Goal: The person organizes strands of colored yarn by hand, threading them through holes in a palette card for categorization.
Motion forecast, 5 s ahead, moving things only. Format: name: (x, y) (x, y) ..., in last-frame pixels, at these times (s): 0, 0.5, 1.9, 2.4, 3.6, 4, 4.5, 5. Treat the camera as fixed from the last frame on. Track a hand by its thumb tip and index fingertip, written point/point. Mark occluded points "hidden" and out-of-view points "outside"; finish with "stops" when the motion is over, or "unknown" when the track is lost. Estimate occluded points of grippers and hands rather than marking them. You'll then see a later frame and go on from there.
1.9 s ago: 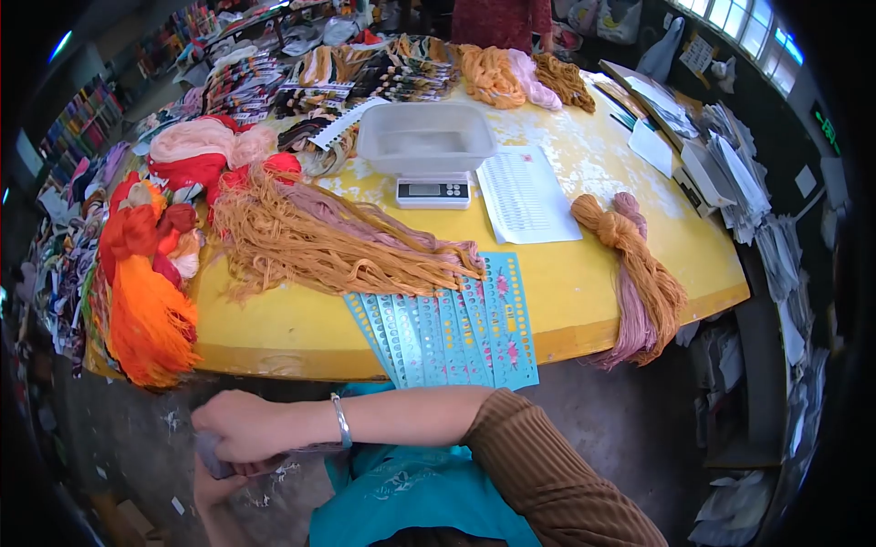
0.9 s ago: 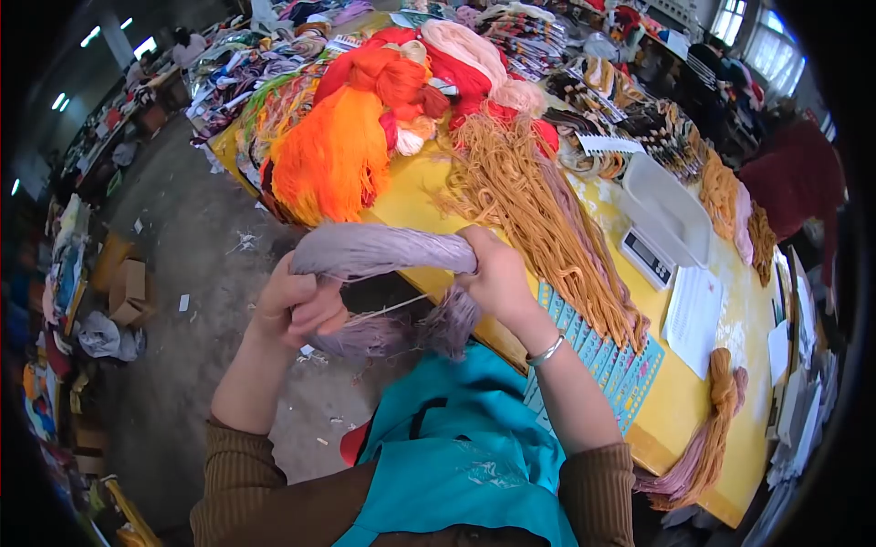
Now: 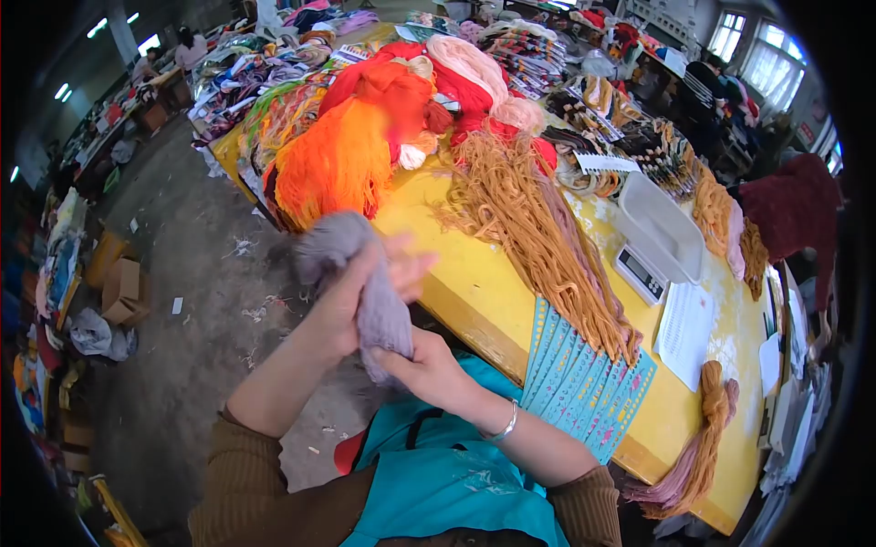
lavender yarn skein: (370, 287) (438, 334) (488, 323) (498, 331) (389, 305) (398, 311) (501, 317) (490, 312)
lavender yarn strand: hidden hidden hidden hidden (652, 358) (644, 357) (632, 356) (624, 360)
left hand: (370, 246)/(408, 244) (452, 304)/(488, 311) (513, 308)/(541, 316) (525, 322)/(546, 321) (311, 228)/(326, 223) (364, 253)/(395, 232) (548, 310)/(545, 316) (538, 297)/(534, 301)
right hand: (374, 366)/(368, 342) (475, 340)/(439, 337) (540, 334)/(540, 334) (528, 343)/(527, 342) (733, 343)/(729, 355) (737, 338)/(737, 318) (553, 325)/(554, 314) (558, 306)/(558, 307)

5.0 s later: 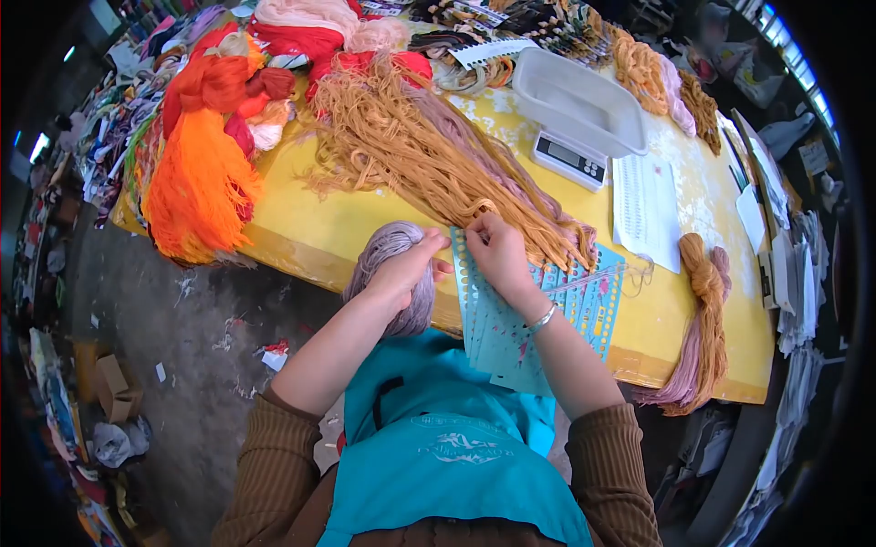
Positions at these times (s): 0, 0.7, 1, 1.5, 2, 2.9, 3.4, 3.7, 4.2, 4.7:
lavender yarn skein: (394, 271) (398, 264) (397, 267) (390, 264) (396, 261) (365, 225) (399, 263) (396, 266) (391, 267) (268, 279)
lavender yarn strand: (568, 284) (578, 289) (570, 288) (569, 286) (570, 278) (362, 175) stops
left hand: (442, 234)/(443, 237) (455, 244)/(452, 238) (446, 246)/(450, 239) (437, 238)/(439, 242) (458, 247)/(451, 260) (388, 157)/(421, 158) (430, 216)/(469, 218) (439, 225)/(461, 217) (440, 231)/(455, 222) (177, 213)/(183, 201)
right hand: (472, 233)/(474, 233) (475, 232)/(476, 233) (464, 239)/(466, 235) (457, 242)/(462, 239) (454, 225)/(460, 232) (454, 236)/(455, 233) (470, 225)/(466, 225) (467, 235)/(464, 239) (479, 233)/(476, 239) (733, 259)/(732, 275)

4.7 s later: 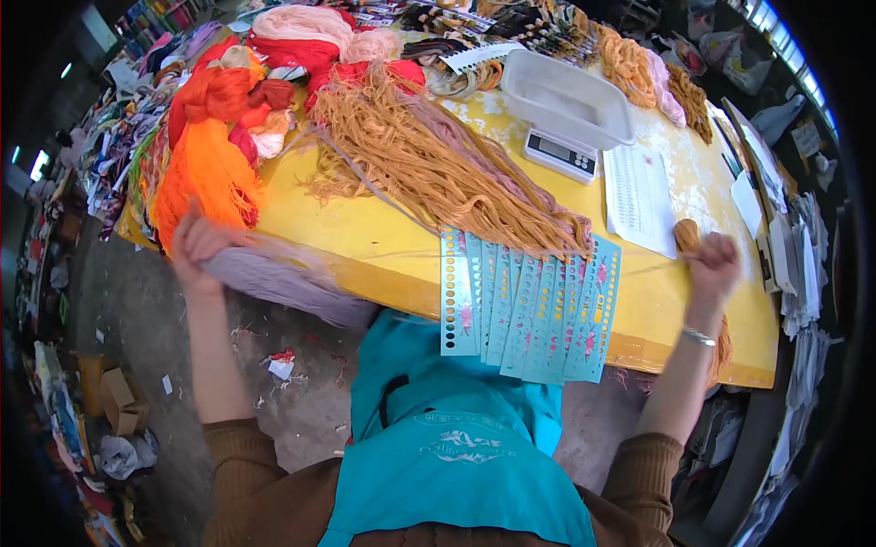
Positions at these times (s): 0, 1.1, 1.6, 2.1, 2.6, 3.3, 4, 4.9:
lavender yarn skein: (274, 278) (397, 258) (407, 259) (406, 256) (409, 254) (395, 251) (381, 232) (414, 263)
lavender yarn strand: (602, 271) (577, 269) (578, 270) (577, 270) (577, 268) (456, 221) hidden hidden
left hand: (186, 216)/(192, 203) (454, 231)/(457, 234) (469, 246)/(469, 241) (466, 234)/(469, 240) (468, 230)/(468, 242) (439, 197)/(423, 208) (410, 167)/(446, 171) (452, 221)/(487, 216)
right hand: (726, 238)/(726, 253) (480, 233)/(482, 235) (485, 235)/(487, 236) (478, 235)/(482, 235) (467, 241)/(479, 234) (475, 228)/(478, 228) (470, 225)/(469, 223) (460, 249)/(459, 249)

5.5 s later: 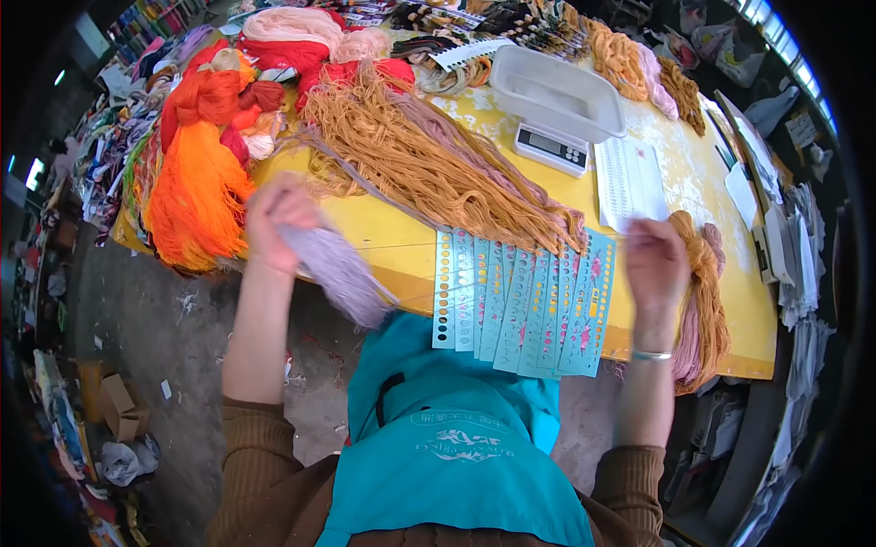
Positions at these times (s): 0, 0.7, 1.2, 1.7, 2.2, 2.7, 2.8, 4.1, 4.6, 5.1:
lavender yarn skein: (328, 271) (402, 261) (411, 259) (415, 261) (417, 260) (417, 260) (418, 260) (375, 296) (411, 349) (411, 348)
lavender yarn strand: (602, 238) (593, 287) (589, 286) (590, 286) (591, 287) (589, 289) (589, 289) hidden hidden hidden
left hand: (278, 178)/(280, 196) (482, 245)/(483, 250) (467, 235)/(473, 240) (476, 257)/(475, 258) (475, 248)/(476, 247) (476, 248)/(475, 257) (481, 252)/(481, 267) (444, 334)/(458, 286) (467, 382)/(475, 325) (467, 369)/(475, 320)
right hand: (662, 228)/(661, 239) (490, 261)/(487, 240) (493, 236)/(494, 239) (498, 235)/(497, 237) (493, 249)/(496, 247) (478, 250)/(487, 245) (476, 247)/(488, 244) (520, 343)/(532, 296) (509, 383)/(527, 325) (507, 379)/(527, 323)

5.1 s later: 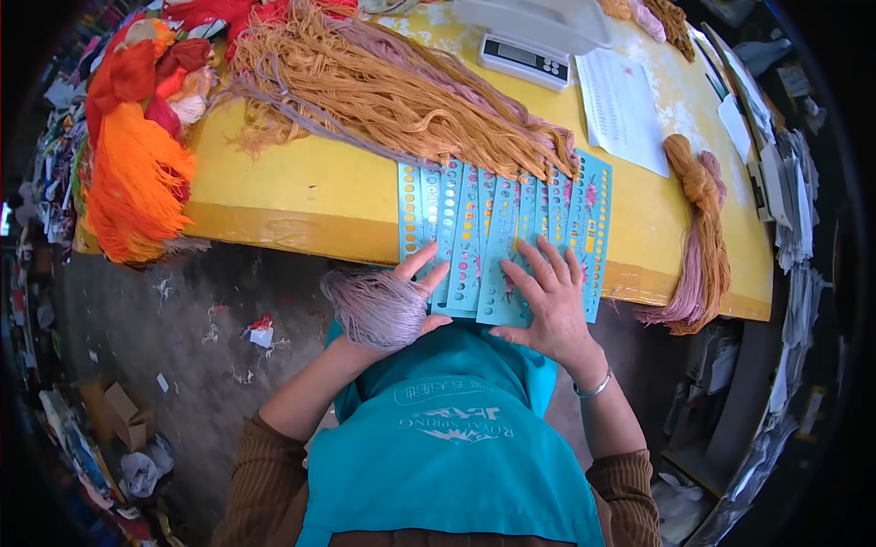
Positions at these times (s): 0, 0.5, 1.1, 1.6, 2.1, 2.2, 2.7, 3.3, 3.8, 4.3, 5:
lavender yarn skein: (375, 308) (378, 307) (381, 309) (382, 308) (378, 310) (367, 314) (403, 315) (417, 313) (427, 319) stops
turquoise palette card: (452, 242) (449, 232) (452, 223) stops
left hand: (444, 324)/(447, 266) (442, 313)/(457, 271) (445, 317)/(459, 280) (446, 316)/(457, 279) (442, 316)/(455, 277) (419, 313)/(434, 274) (473, 334)/(494, 298) (481, 320)/(503, 287) (494, 327)/(515, 300) unknown
right hand: (493, 334)/(511, 265) (517, 319)/(519, 270) (522, 312)/(528, 268) (506, 309)/(517, 276) (498, 317)/(515, 271) (511, 336)/(531, 274) (570, 321)/(574, 267) (576, 320)/(576, 272) (583, 319)/(580, 285) (567, 329)/(573, 292) (577, 323)/(582, 294)

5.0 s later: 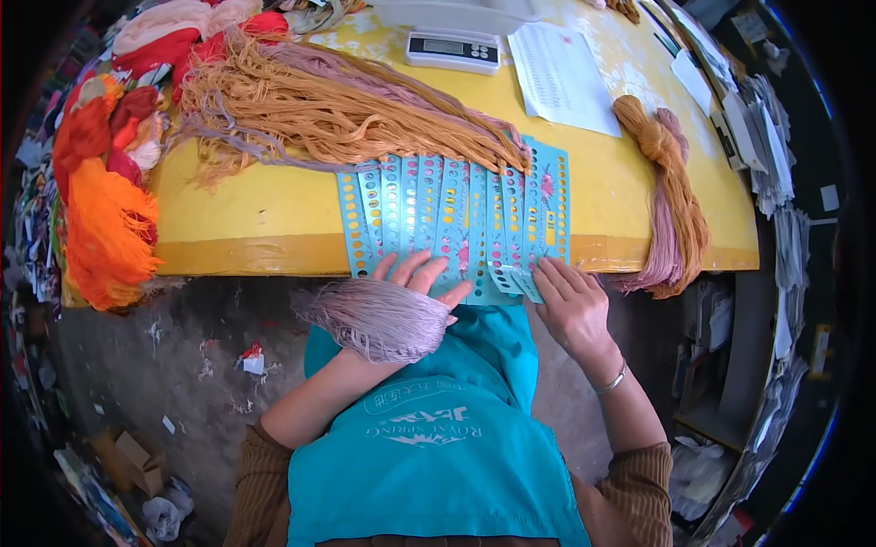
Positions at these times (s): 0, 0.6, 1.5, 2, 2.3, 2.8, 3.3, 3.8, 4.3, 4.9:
lavender yarn skein: (381, 321) (381, 321) (380, 321) (379, 321) (380, 321) (366, 326) (281, 311) (289, 297) (290, 292) (266, 297)
left hand: (451, 320)/(467, 286) (451, 322)/(468, 289) (450, 323)/(468, 288) (450, 323)/(467, 288) (450, 324)/(467, 289) (438, 323)/(449, 284) (260, 266)/(320, 240) (304, 262)/(340, 241) (333, 272)/(337, 238) (292, 287)/(298, 297)
right hand: (543, 302)/(541, 272) (535, 306)/(539, 272) (538, 288)/(547, 272) (540, 285)/(553, 271) (546, 304)/(553, 270) (562, 306)/(558, 280) (324, 299)/(321, 289) (355, 265)/(350, 267) (359, 261)/(357, 266) (340, 284)/(341, 284)

